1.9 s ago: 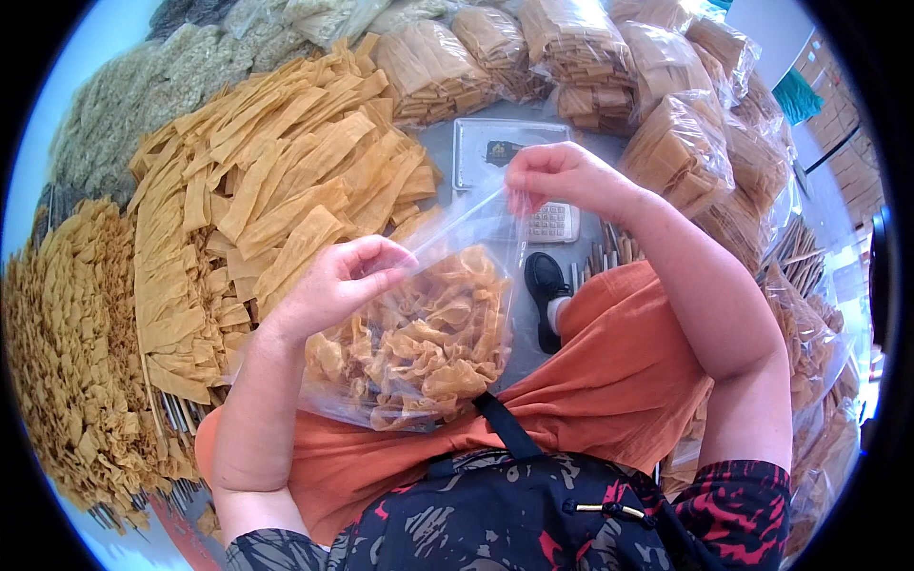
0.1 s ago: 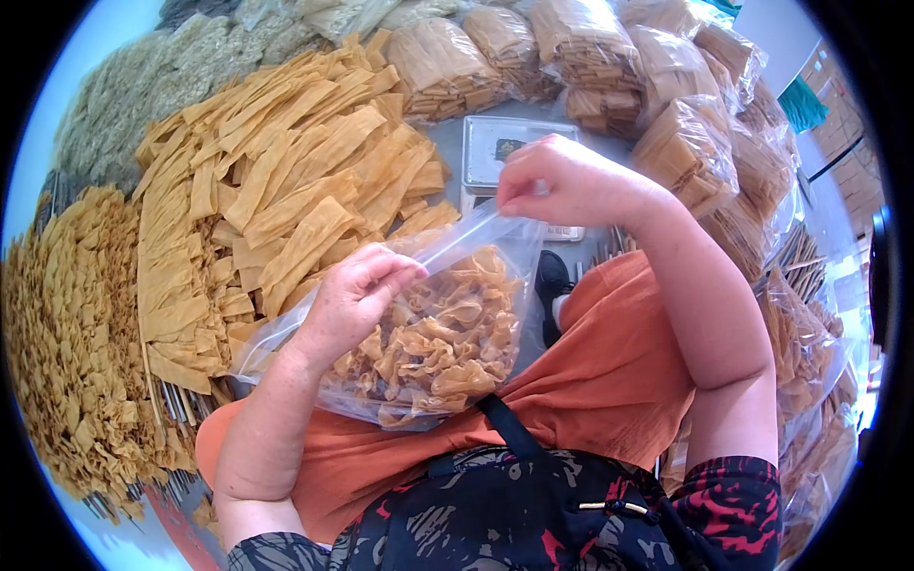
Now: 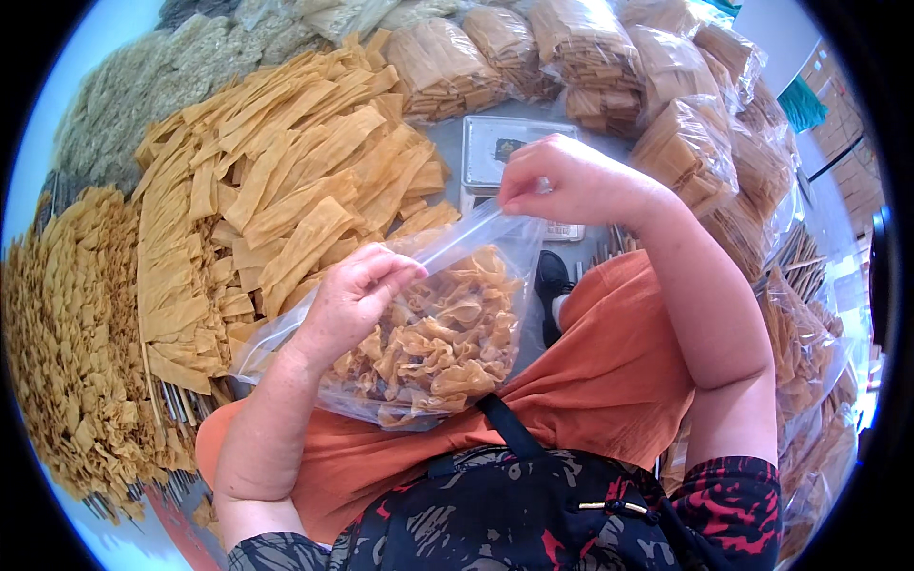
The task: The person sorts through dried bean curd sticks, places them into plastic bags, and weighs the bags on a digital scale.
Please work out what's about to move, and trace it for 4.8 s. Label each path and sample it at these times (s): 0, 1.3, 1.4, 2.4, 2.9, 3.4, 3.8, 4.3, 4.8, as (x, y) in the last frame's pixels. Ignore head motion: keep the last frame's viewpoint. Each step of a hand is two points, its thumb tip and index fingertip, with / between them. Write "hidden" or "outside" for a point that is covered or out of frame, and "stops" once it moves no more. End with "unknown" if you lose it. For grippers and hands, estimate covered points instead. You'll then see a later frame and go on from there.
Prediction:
clear zip bag of dried bean curd pieces: (421, 325) (435, 319) (444, 322) (445, 322) (434, 324) (439, 333) stops
left hand: (412, 279)/(419, 274) (455, 214)/(447, 191) (503, 198)/(492, 186) (462, 240)/(460, 239) (409, 276)/(410, 262) (421, 271)/(417, 262) (422, 265)/(413, 262) (422, 266)/(417, 259) (438, 259)/(429, 252)
right hand: (514, 208)/(512, 202) (537, 183)/(538, 192) (535, 183)/(537, 192) (544, 193)/(547, 193) (518, 183)/(508, 165) (459, 269)/(450, 255) (490, 232)/(492, 226) (562, 193)/(563, 190) (466, 257)/(463, 244)

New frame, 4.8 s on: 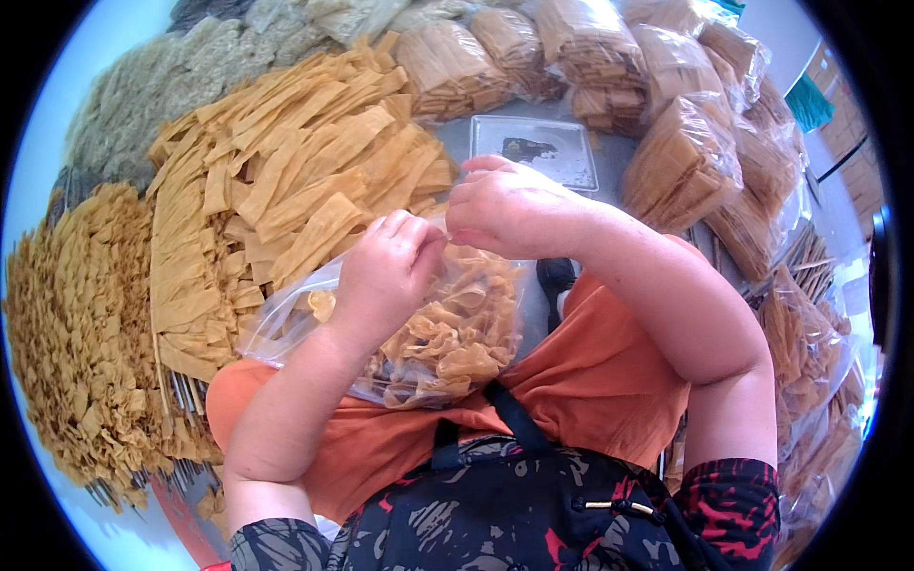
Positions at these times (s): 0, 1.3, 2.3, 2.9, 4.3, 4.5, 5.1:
clear zip bag of dried bean curd pieces: (436, 317) (428, 304) (416, 310) (424, 310) (442, 314) (447, 312) (439, 314)
left hand: (439, 245)/(430, 239) (342, 296)/(343, 285) (309, 306)/(312, 296) (284, 334)/(291, 324) (416, 270)/(412, 255) (423, 264)/(419, 255) (415, 266)/(413, 261)
right hand: (466, 244)/(463, 232) (498, 210)/(497, 203) (512, 200)/(509, 196) (521, 204)/(516, 197) (517, 214)/(513, 208) (522, 213)/(518, 208) (465, 238)/(465, 230)

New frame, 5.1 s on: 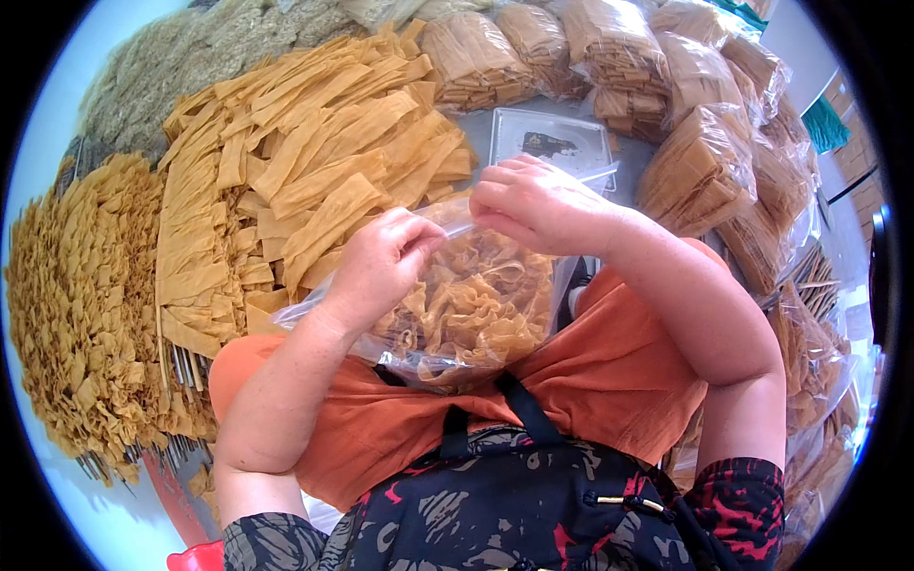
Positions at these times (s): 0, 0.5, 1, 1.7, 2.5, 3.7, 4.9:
clear zip bag of dried bean curd pieces: (460, 297) (468, 291) (460, 288) (453, 305) (441, 297) (433, 296) (434, 273)
left hand: (438, 246)/(436, 242) (430, 244)/(431, 240) (416, 245)/(420, 242) (432, 246)/(429, 238) (349, 284)/(352, 276) (287, 279)/(286, 257) (356, 244)/(353, 216)
right hand: (491, 222)/(492, 214) (512, 207)/(515, 199) (604, 168)/(607, 166) (460, 238)/(460, 229) (476, 223)/(478, 217) (487, 208)/(489, 202) (436, 304)/(430, 282)

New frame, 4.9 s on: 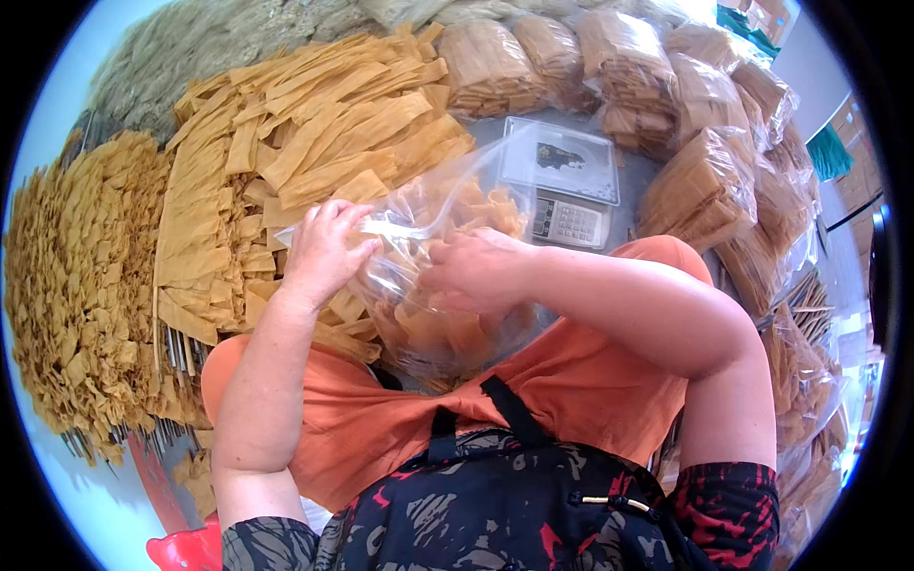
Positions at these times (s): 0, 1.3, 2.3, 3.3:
clear zip bag of dried bean curd pieces: (446, 271) (465, 303) (480, 332) (516, 307)
left hand: (371, 236)/(370, 208) (387, 288)/(385, 288) (382, 347)/(380, 335) (448, 267)/(454, 268)
right hand: (446, 302)/(440, 280) (556, 232)/(544, 222) (531, 325)/(527, 261) (431, 362)/(453, 351)

